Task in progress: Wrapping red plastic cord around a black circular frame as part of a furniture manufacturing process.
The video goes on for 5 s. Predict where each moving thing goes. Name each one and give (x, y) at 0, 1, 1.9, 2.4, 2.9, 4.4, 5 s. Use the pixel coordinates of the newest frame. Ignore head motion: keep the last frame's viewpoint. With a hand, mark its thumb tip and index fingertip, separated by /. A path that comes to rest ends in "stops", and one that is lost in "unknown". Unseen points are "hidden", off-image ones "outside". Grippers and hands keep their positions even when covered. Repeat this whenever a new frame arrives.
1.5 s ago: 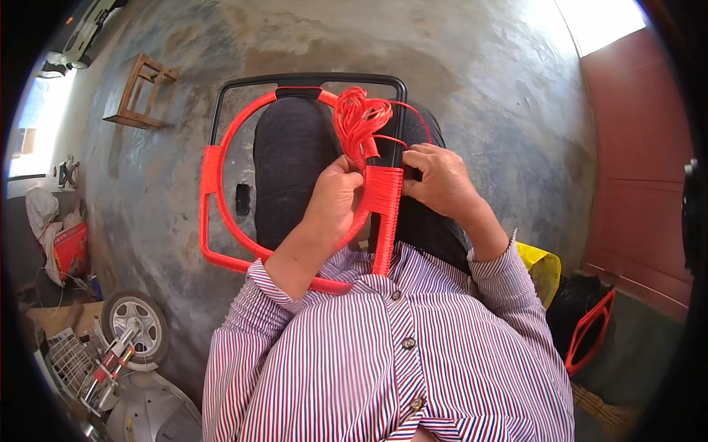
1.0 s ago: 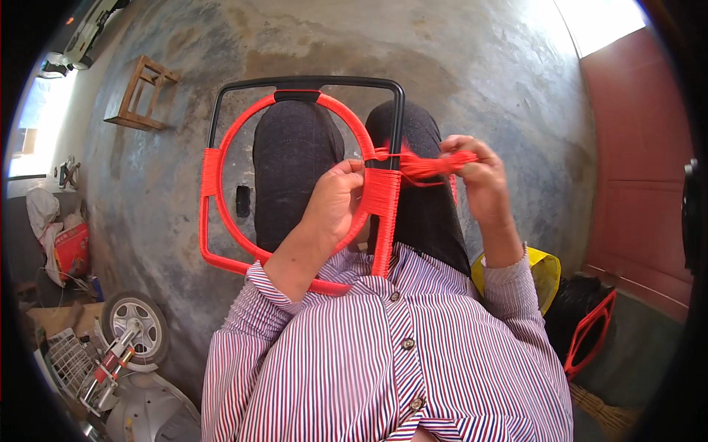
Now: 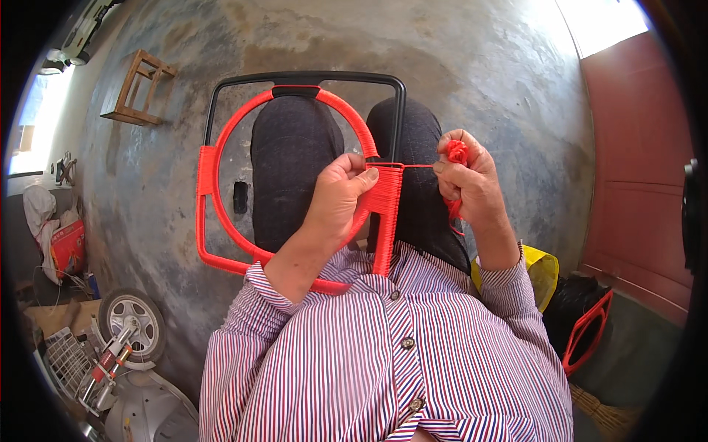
red plastic cord bundle: (455, 177) (552, 174) (408, 190) (397, 154) (538, 160) (425, 172) (442, 179)
left hand: (375, 169)/(377, 162) (371, 169)/(376, 162) (350, 160)/(353, 157) (353, 156)/(352, 147) (344, 145)/(367, 143) (359, 163)/(380, 154) (366, 165)/(379, 155)
right hand: (440, 169)/(443, 152) (573, 165)/(575, 150) (409, 158)/(427, 98) (419, 146)/(417, 135) (564, 137)/(554, 133) (405, 170)/(410, 172) (427, 175)/(431, 183)

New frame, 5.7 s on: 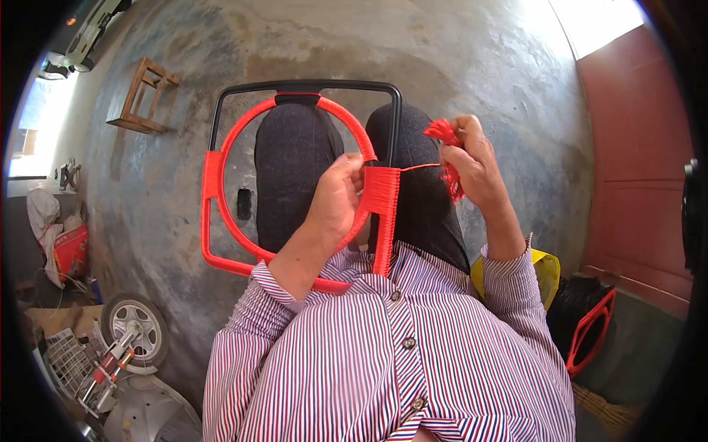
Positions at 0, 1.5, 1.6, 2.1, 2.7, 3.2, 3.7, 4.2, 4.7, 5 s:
red plastic cord bundle: (448, 155) (361, 145) (408, 157) (539, 182) (455, 195) (445, 217) (415, 193) (362, 157) (508, 156) (463, 171)
left hand: (353, 155)/(368, 154) (376, 169)/(383, 154) (370, 171)/(376, 160) (366, 165)/(374, 153) (377, 170)/(375, 165) (354, 151)/(371, 157) (361, 159)/(380, 157) (364, 169)/(379, 164) (344, 155)/(357, 149) (348, 152)/(373, 150)
right hand: (448, 151)/(446, 131) (412, 168)/(412, 156) (437, 161)/(435, 153) (563, 144)/(551, 137) (454, 176)/(452, 157) (460, 243)/(436, 221) (402, 175)/(394, 162) (383, 180)/(375, 160) (532, 122)/(525, 136) (456, 147)/(444, 137)

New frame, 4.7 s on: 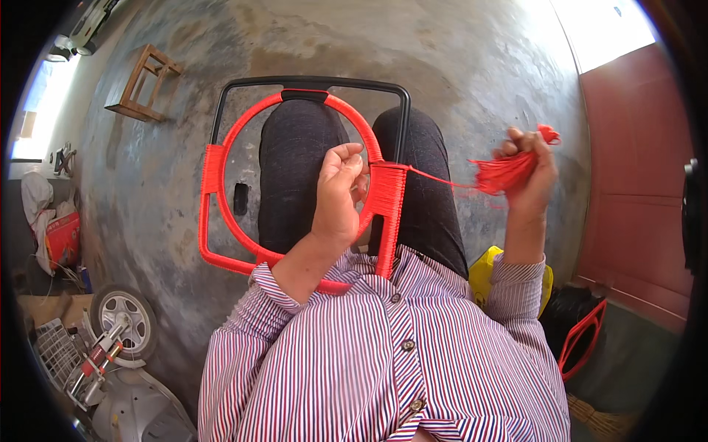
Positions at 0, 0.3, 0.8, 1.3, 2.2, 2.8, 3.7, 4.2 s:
red plastic cord bundle: (512, 166) (467, 178) (447, 183) (451, 194) (454, 150) (379, 133) (367, 149) (524, 190)
left hand: (350, 155)/(364, 150) (355, 153)/(379, 152) (369, 169)/(390, 160) (374, 175)/(394, 168) (352, 149)/(367, 147) (371, 172)/(378, 159) (377, 179)/(386, 158) (372, 173)/(381, 157)
right hand: (537, 134)/(530, 147) (463, 155)/(451, 144) (428, 176)/(438, 188) (433, 188)/(439, 195) (453, 143)/(446, 126) (410, 179)/(415, 170) (425, 175)/(424, 167) (558, 154)/(545, 159)

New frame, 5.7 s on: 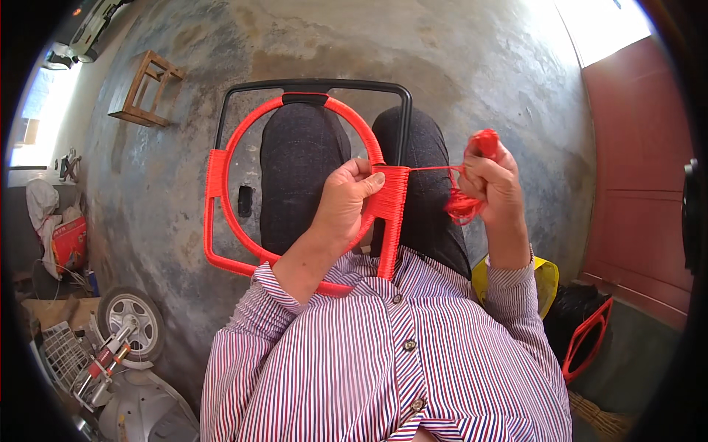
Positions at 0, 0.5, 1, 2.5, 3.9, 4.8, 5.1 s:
red plastic cord bundle: (472, 182) (468, 190) (436, 204) (534, 164) (485, 186) (469, 189) (468, 188)
left hand: (381, 173)/(383, 164) (357, 155)/(377, 156) (372, 173)/(387, 168) (347, 146)/(373, 140) (367, 168)/(384, 159) (368, 164)/(382, 158) (369, 160)/(381, 158)
right hand: (464, 172)/(465, 159) (469, 191)/(456, 166) (416, 186)/(416, 144) (552, 148)/(546, 144) (484, 167)/(486, 170) (460, 171)/(460, 174) (458, 170)/(458, 172)

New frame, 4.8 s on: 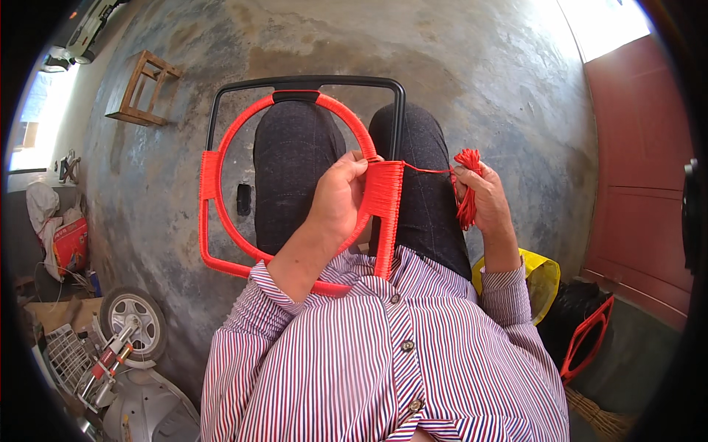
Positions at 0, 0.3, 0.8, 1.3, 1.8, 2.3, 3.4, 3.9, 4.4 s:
red plastic cord bundle: (468, 187) (467, 186) (470, 187) (474, 188) (472, 196) (468, 191) (431, 180) (430, 183) (449, 178)
right hand: (459, 168)/(459, 171) (457, 167)/(457, 170) (463, 166)/(462, 168) (471, 166)/(472, 170) (465, 181)/(462, 178) (459, 172)/(456, 171) (411, 175)/(412, 175) (409, 181)/(410, 179) (438, 164)/(433, 154)

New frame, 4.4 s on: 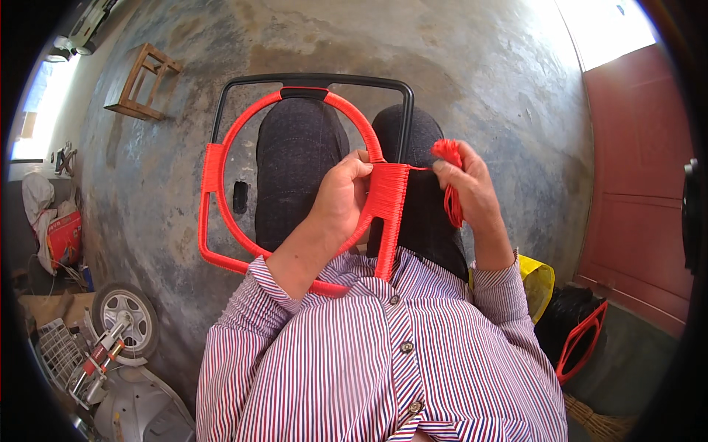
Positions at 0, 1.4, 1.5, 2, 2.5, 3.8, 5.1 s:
red plastic cord bundle: (450, 180) (356, 129) (354, 130) (350, 131) (459, 167) (430, 179) (443, 178)
right hand: (440, 166)/(435, 156) (414, 168)/(407, 158) (412, 164)/(403, 155) (397, 168)/(394, 154) (520, 172)/(510, 167) (416, 161)/(413, 154) (433, 162)/(433, 153)

